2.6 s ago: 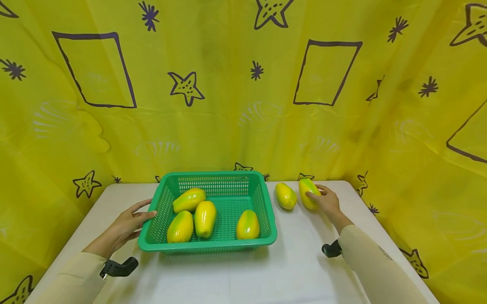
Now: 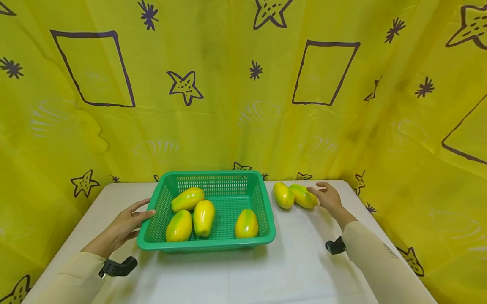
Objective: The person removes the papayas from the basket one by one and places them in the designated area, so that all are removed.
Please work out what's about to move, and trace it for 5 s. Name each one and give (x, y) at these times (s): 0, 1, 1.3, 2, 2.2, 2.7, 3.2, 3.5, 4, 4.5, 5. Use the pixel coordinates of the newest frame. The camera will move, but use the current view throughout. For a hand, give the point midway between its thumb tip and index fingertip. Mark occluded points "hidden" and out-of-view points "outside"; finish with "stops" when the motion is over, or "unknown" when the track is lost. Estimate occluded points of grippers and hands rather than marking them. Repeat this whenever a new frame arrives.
right hand: (316, 186) (277, 185) (261, 196) (242, 210) (239, 215) (238, 219) (240, 218) (241, 220) (241, 224) stops

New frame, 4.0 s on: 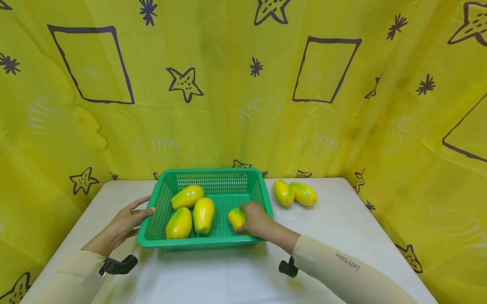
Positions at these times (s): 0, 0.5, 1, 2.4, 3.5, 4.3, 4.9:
yellow-green papaya: (239, 220) (239, 220) (237, 220) (237, 218) (241, 213) (256, 199) (274, 187)
right hand: (241, 221) (241, 222) (241, 223) (238, 214) (245, 207) (261, 193) (278, 182)

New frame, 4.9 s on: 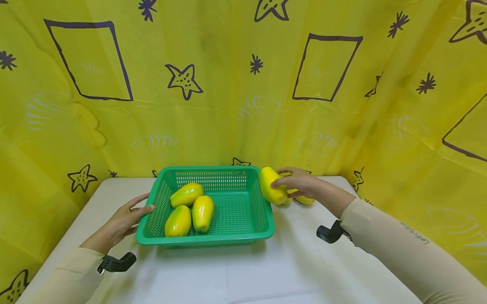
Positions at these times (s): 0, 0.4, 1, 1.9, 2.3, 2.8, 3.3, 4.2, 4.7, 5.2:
yellow-green papaya: (273, 186) (286, 179) (306, 173) (324, 178) (324, 180) (324, 184) (322, 190) stops
right hand: (278, 180) (291, 174) (313, 169) (332, 173) (332, 176) (331, 182) (329, 187) stops

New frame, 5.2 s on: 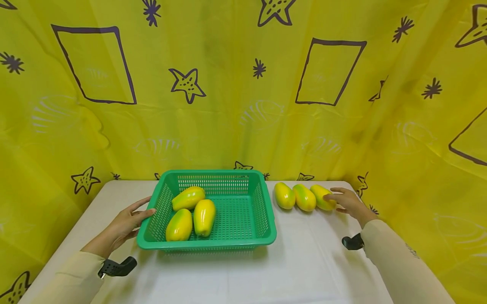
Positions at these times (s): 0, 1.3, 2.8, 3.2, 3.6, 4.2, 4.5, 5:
right hand: (333, 194) (257, 184) (210, 203) (208, 206) (206, 208) stops

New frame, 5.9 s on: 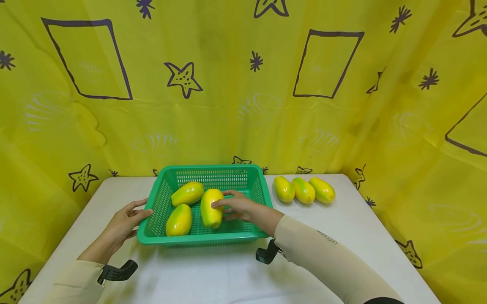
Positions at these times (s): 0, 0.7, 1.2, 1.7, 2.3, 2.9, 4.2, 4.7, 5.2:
yellow-green papaya: (212, 209) (226, 207) (241, 207) (255, 204) (266, 201) (278, 204) (294, 217) (293, 222) (294, 221)
right hand: (220, 201) (234, 199) (250, 197) (263, 194) (277, 191) (290, 194) (303, 210) stops

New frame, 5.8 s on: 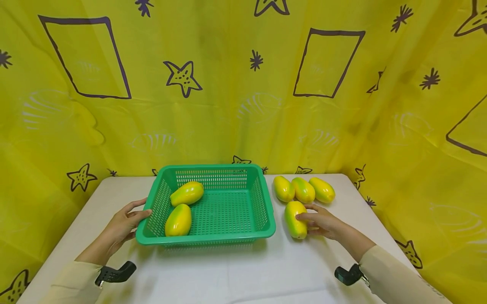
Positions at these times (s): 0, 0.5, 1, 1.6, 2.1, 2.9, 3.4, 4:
right hand: (303, 213) (304, 214) (309, 209) (285, 188) (235, 195) (191, 211) (183, 218) (183, 221)

